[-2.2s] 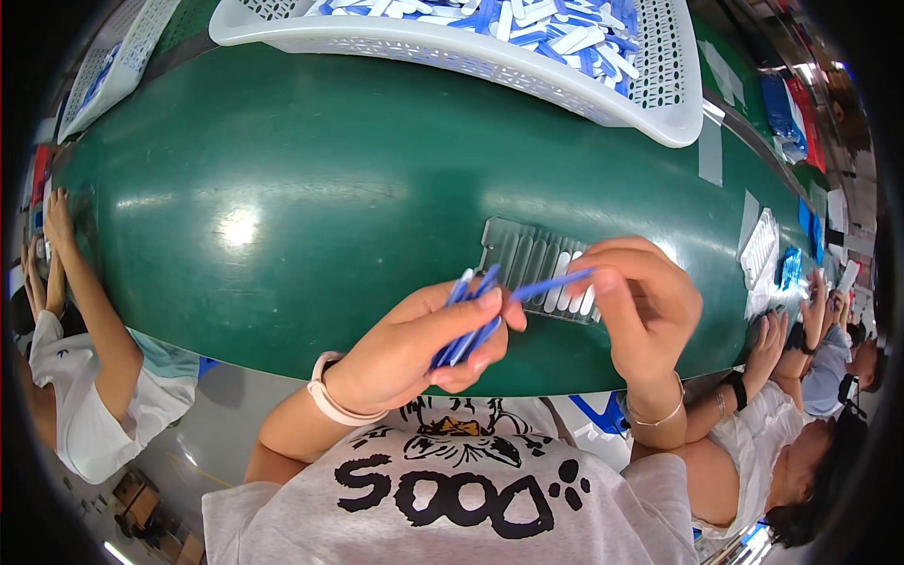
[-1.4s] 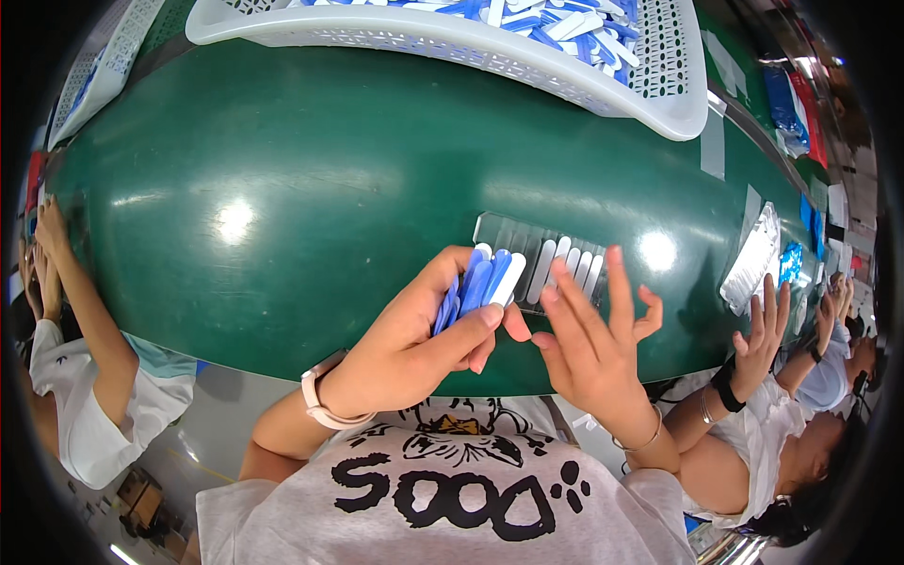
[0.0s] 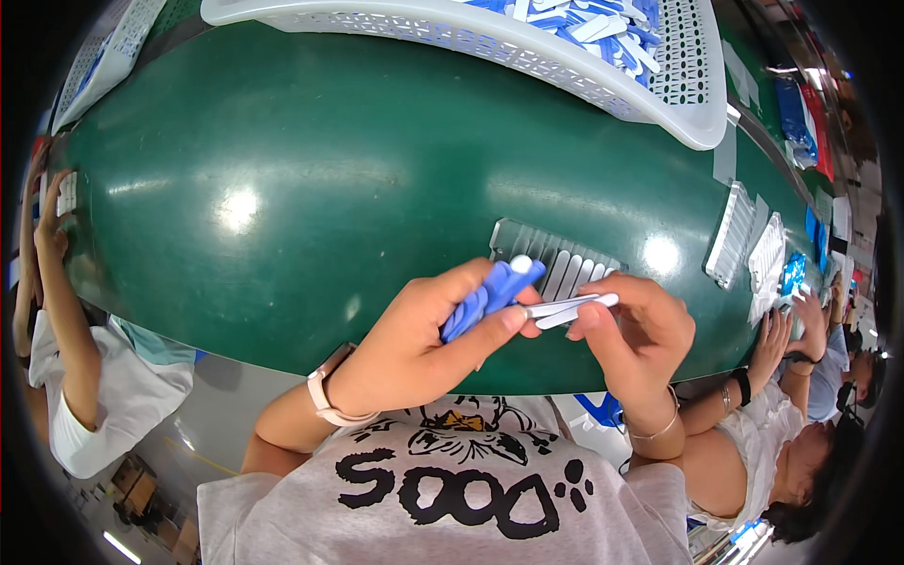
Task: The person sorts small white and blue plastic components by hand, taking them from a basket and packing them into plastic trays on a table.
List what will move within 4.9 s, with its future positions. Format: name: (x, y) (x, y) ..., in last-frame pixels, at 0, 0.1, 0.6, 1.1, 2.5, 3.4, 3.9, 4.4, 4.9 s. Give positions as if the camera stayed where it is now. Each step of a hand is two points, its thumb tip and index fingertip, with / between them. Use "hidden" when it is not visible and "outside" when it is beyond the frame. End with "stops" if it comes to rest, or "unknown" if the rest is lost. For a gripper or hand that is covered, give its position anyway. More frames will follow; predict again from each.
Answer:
bunch of blue and white plastic sticks: (490, 297) (494, 308) (443, 250) (474, 275) (466, 274) (482, 417) (445, 360) (391, 243) (403, 244)
clear slotted plastic tray: (555, 266) (555, 266) (555, 266) (555, 266) (555, 266) (555, 266) (554, 272) (649, 321) (699, 325)
blue and white plastic stick: (572, 304) (566, 306) (563, 311) (552, 274) hidden hidden hidden hidden hidden
blue and white plastic stick: hidden hidden hidden hidden (544, 277) (629, 286) (527, 267) hidden hidden
left hand: (517, 316)/(525, 299) (519, 327)/(527, 304) (466, 259)/(473, 244) (504, 292)/(499, 273) (506, 283)/(498, 272) (503, 377)/(503, 373) (478, 329)/(483, 313) (402, 224)/(430, 209) (416, 237)/(438, 205)
right hand: (575, 314)/(581, 292) (566, 315)/(571, 293) (569, 336)/(563, 333) (570, 275)/(583, 246) (572, 268)/(566, 252) (602, 310)/(623, 291) (544, 281)/(568, 252) (637, 348)/(643, 281) (746, 253)/(732, 222)

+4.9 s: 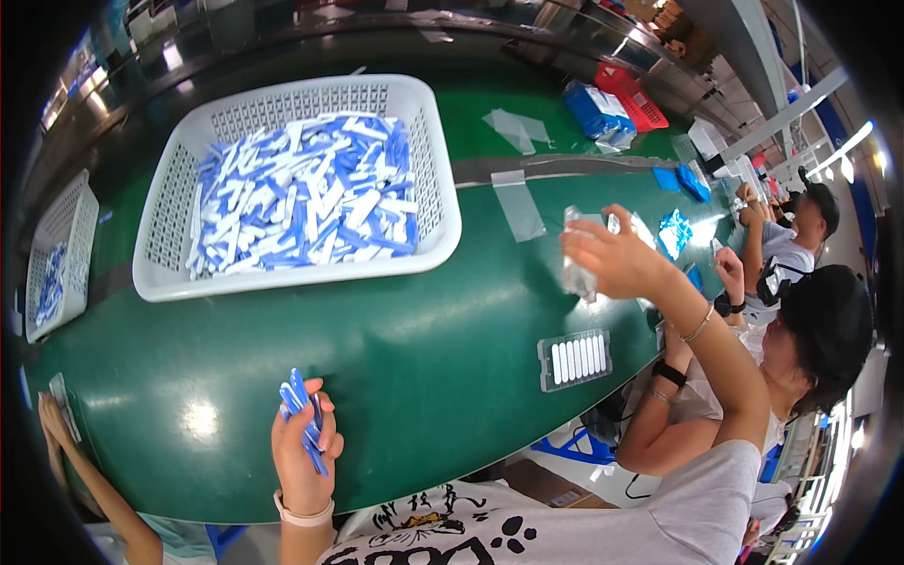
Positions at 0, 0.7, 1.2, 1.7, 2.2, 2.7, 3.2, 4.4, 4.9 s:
bunch of blue and white plastic sticks: (302, 414) (296, 424) (331, 441) (353, 453) (393, 465) (402, 451) (441, 460) (418, 452) (417, 460)
clear slotted plastic tray: (581, 254) (583, 252) (400, 393) (464, 378) (441, 398) stops
blue and white plastic stick: hidden hidden hidden hidden (416, 456) (499, 385) (482, 390) stops
left hand: (307, 407)/(315, 382) (292, 416)/(307, 387) (350, 446)/(356, 426) (369, 465)/(366, 452) (409, 476)/(416, 470) (414, 467)/(430, 455) (457, 472)/(456, 462) (417, 455)/(438, 455) (434, 463)/(442, 460)
right hand: (598, 265)/(565, 255) (609, 268)/(588, 226) (425, 415)/(394, 357) (474, 412)/(448, 356) (424, 465)/(408, 435) (507, 373)/(515, 363) (483, 421)/(490, 400) (491, 433)/(489, 400) (455, 462)/(451, 442)

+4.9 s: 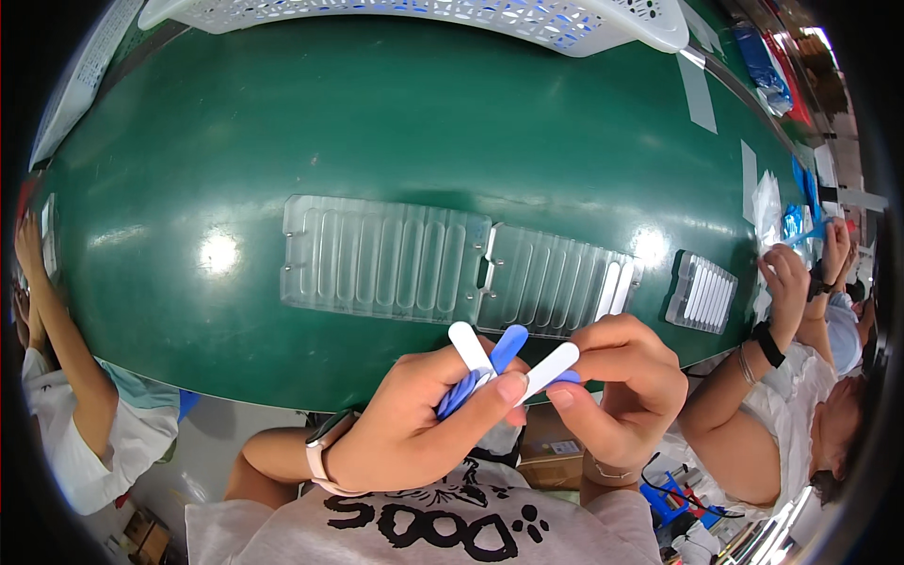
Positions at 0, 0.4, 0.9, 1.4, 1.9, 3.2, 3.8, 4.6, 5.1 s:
bunch of blue and white plastic sticks: (480, 373) (507, 375) (499, 370) (480, 347) (488, 359) (481, 377) (373, 449) (462, 508) (419, 505)
blue and white plastic stick: (562, 379) (601, 370) (600, 294) (601, 279) (601, 279) hidden hidden hidden hidden
blue and white plastic stick: (547, 371) (563, 370) (555, 360) (555, 344) hidden hidden hidden hidden hidden
blue and white plastic stick: hidden hidden hidden hidden hidden (546, 362) (614, 290) (583, 279) (572, 275)
blue and white plastic stick: hidden hidden hidden hidden hidden hidden (500, 476) (521, 518) (526, 480)
left hand: (512, 387)/(519, 383) (532, 386)/(530, 398) (517, 382)/(509, 393) (515, 354)/(531, 377) (518, 369)/(521, 390) (519, 380)/(532, 366) (447, 424)/(450, 408) (458, 492)/(481, 521) (473, 469)/(481, 461)
right hand: (545, 396)/(559, 362) (612, 390)/(637, 358) (602, 286)/(620, 243) (578, 346)/(586, 337) (627, 335)/(641, 311) (561, 358)/(598, 334) (619, 325)/(640, 317) (589, 266)/(611, 233) (546, 463)/(554, 469)

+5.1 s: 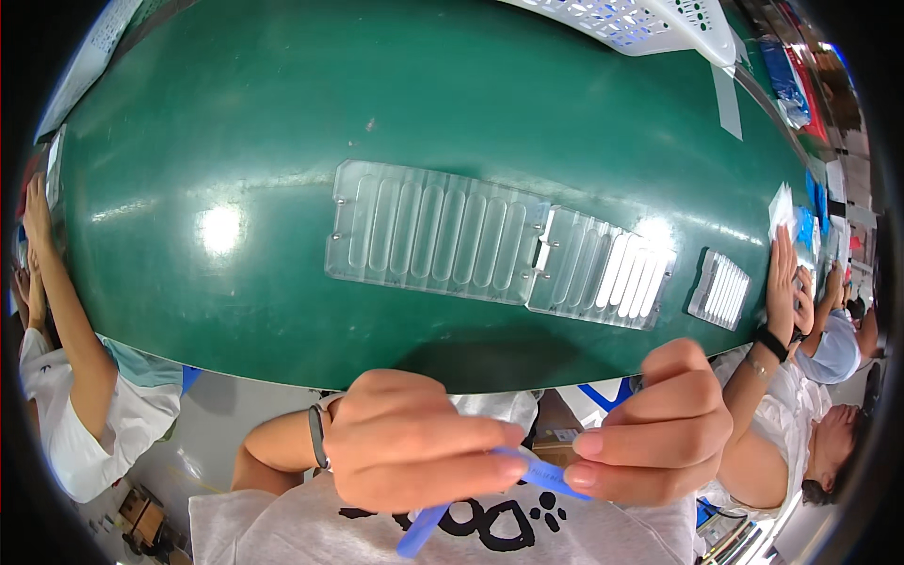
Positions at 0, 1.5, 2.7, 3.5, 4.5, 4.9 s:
bunch of blue and white plastic sticks: (445, 501) (563, 375) (544, 378) (520, 382) stops
clear slotted plastic tray: (599, 270) (615, 258) (606, 287) (584, 314) (677, 212) (677, 212)
blue and white plastic stick: (548, 476) (614, 253) (591, 304) (591, 304) hidden hidden
blue and white plastic stick: hidden hidden hidden hidden (632, 375) (670, 199)
left hand: (500, 465)/(514, 457) (525, 359)/(550, 334) (501, 369)/(549, 334) (502, 365)/(533, 338) (552, 369)/(574, 334) (541, 403)/(572, 356)
right hand: (574, 460)/(585, 466) (644, 239)/(670, 216) (667, 279)/(665, 270) (601, 342)/(647, 282) (636, 383)/(637, 401) (681, 193)/(690, 164)

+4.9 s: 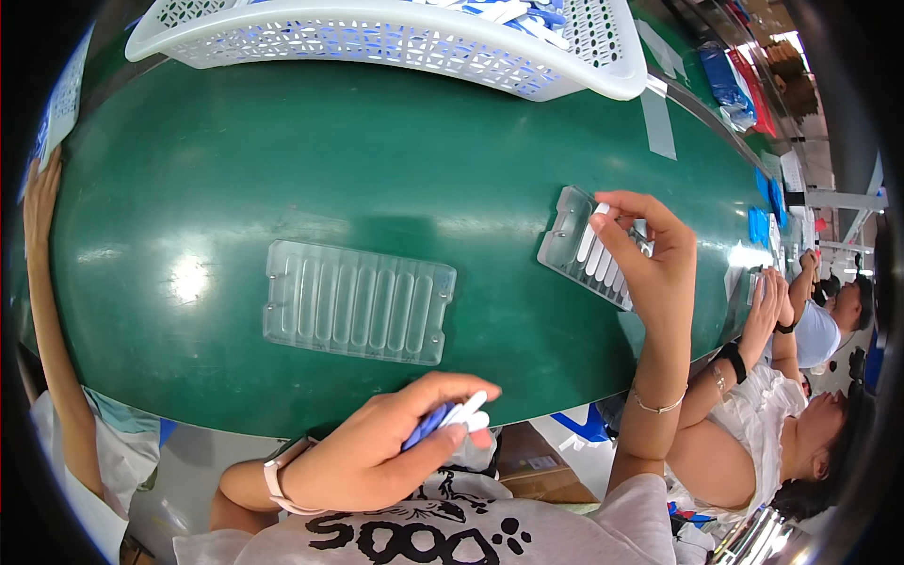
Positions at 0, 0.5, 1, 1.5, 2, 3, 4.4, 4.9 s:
bunch of blue and white plastic sticks: (446, 420) (385, 429) (393, 424) (392, 419) (375, 410) (328, 379) (290, 369) (315, 390)
clear slotted plastic tray: (596, 250) (596, 250) (596, 250) (596, 250) (576, 267) (634, 259) stops
blue and white plastic stick: (592, 233) (576, 253) (554, 281) (554, 281) hidden hidden hidden hidden
blue and white plastic stick: hidden (466, 425) (569, 324) (557, 244) (542, 252) hidden hidden hidden
blue and white plastic stick: hidden hidden hidden hidden hidden (322, 381) (385, 337) (420, 330)
left hand: (463, 441)/(490, 398) (448, 447)/(429, 422) (441, 432)/(425, 411) (442, 431)/(426, 412) (432, 425)/(427, 405) (340, 368)/(353, 321) (305, 374)/(335, 330) (338, 395)/(343, 341)
right hand: (598, 228)/(607, 197) (508, 392)/(526, 318) (558, 355)/(559, 362) (566, 239)/(579, 202) (565, 249)/(572, 210) (413, 427)/(386, 424) (402, 389)/(401, 368) (439, 378)/(447, 297)

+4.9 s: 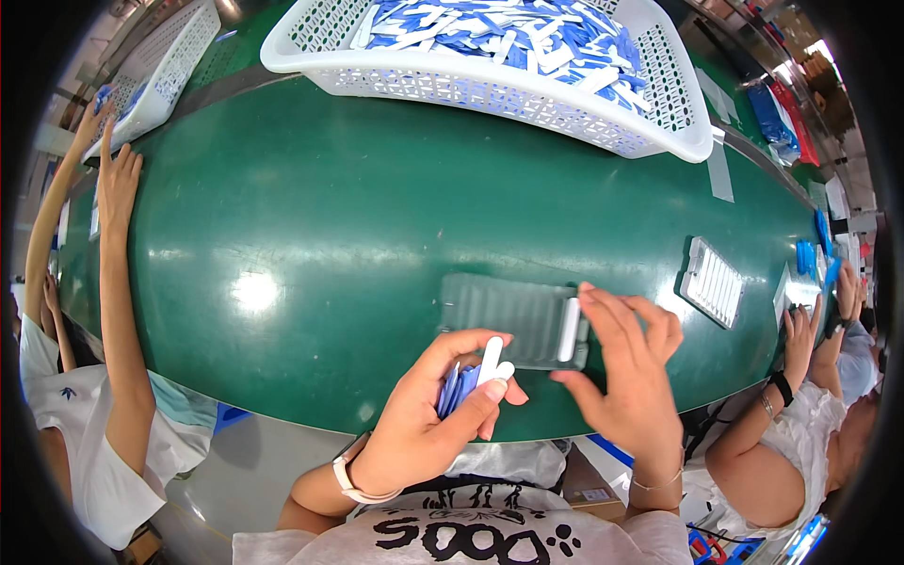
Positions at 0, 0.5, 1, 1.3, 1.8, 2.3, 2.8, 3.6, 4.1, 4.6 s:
bunch of blue and white plastic sticks: (473, 380) (512, 423) (502, 399) (513, 395) (488, 393) (503, 386) (527, 398) (520, 392) (517, 374) (527, 372)
clear slotted plastic tray: (514, 322) (565, 347) stops
blue and white plastic stick: (569, 329) (618, 349) stops
blue and white plastic stick: hidden (549, 418) (578, 399) (597, 388) (603, 348) (604, 349) (604, 349) (604, 349) (612, 320) (606, 339)
blue and white plastic stick: hidden hidden (563, 411) (562, 404) (550, 400) (600, 354) (598, 349) (595, 341) stops
blue and white plastic stick: hidden hidden hidden hidden hidden hidden (548, 393) (607, 348) (579, 349) (584, 347)
left hand: (498, 383)/(503, 338) (550, 428)/(555, 378) (547, 399)/(557, 370) (553, 403)/(560, 380) (538, 403)/(529, 381) (516, 427)/(548, 355) (542, 416)/(553, 326) (541, 398)/(529, 401) (537, 377)/(522, 386) (547, 375)/(538, 382)
right hand: (565, 379)/(586, 305) (562, 422)/(571, 397) (593, 424)/(590, 419) (621, 392)/(628, 378) (615, 343)/(615, 307) (616, 343)/(615, 332) (573, 383)/(577, 358) (617, 357)/(615, 340) (584, 396)/(591, 361) (609, 390)/(620, 366)

